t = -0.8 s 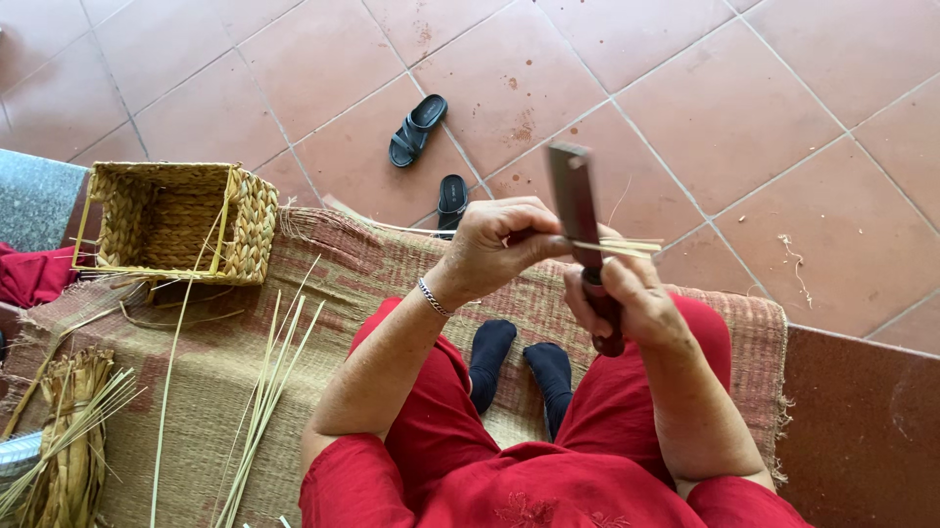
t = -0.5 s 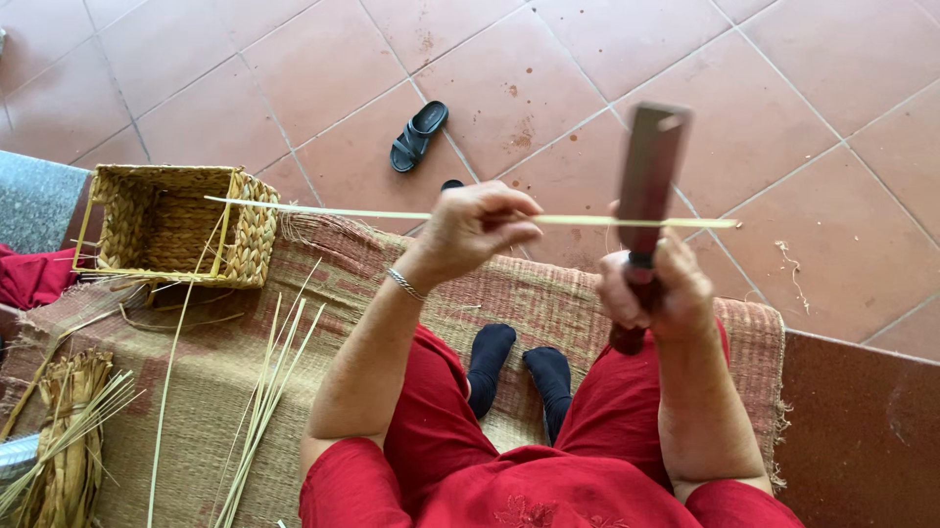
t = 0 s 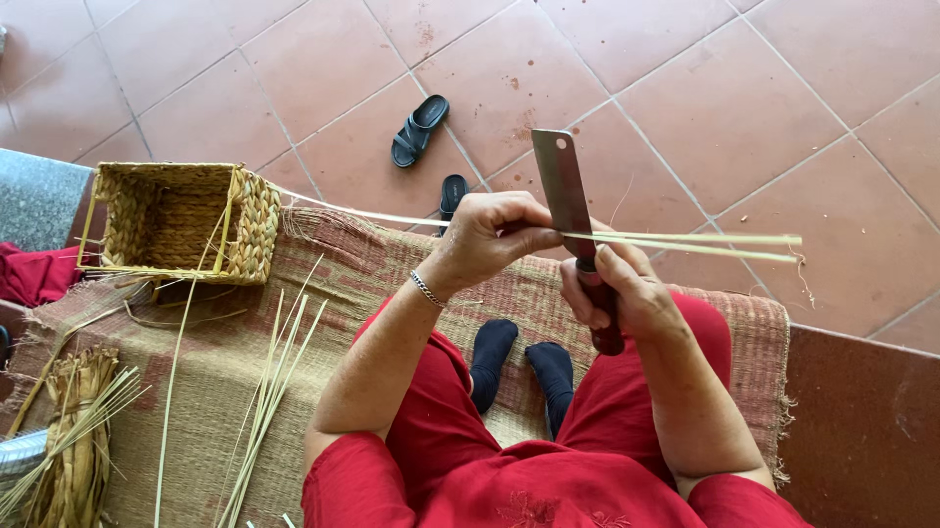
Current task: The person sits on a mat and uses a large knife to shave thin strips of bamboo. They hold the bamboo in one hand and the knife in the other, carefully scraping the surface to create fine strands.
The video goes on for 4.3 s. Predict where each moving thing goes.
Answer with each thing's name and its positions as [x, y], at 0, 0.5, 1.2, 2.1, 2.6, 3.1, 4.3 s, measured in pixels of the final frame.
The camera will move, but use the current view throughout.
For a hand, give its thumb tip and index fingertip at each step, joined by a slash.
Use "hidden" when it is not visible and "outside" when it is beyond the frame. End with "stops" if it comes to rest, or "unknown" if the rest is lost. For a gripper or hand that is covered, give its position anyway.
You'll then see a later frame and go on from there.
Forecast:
large knife with wooden handle: [577, 239] [571, 238] [506, 175] [500, 126] [485, 96] [458, 160] [444, 191]
thin split bamboo strip: [529, 230] [604, 241] [519, 156] [454, 237] [308, 359] [169, 381] [200, 366]
left hand: [555, 239]/[557, 226] [553, 239]/[555, 228] [489, 218]/[503, 228] [414, 357]/[424, 338] [314, 403]/[318, 387] [191, 379]/[191, 375] [339, 297]/[341, 301]
right hand: [610, 247]/[562, 225] [604, 245]/[560, 212] [525, 203]/[522, 152] [509, 150]/[487, 112] [486, 107]/[480, 61] [453, 161]/[452, 134] [444, 179]/[431, 180]

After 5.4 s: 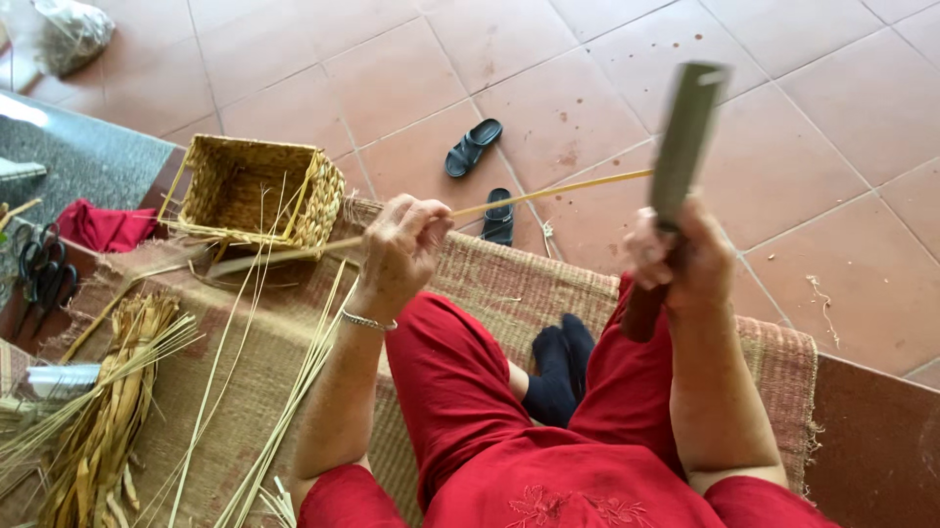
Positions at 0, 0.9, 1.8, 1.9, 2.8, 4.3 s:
large knife with wooden handle: [668, 205] [567, 274] [573, 234] [576, 229] [492, 288] [519, 311]
long yellowish bamboo strip: [448, 216] [506, 227] [289, 245] [315, 258] [377, 319] [334, 351]
left hand: [445, 219]/[438, 211] [484, 245]/[484, 237] [253, 254]/[263, 248] [255, 275]/[265, 270] [391, 302]/[386, 292] [468, 299]/[464, 297]
right hand: [704, 197]/[672, 218] [556, 243]/[530, 210] [588, 219]/[546, 198] [591, 208]/[549, 192] [496, 272]/[458, 259] [531, 293]/[479, 287]

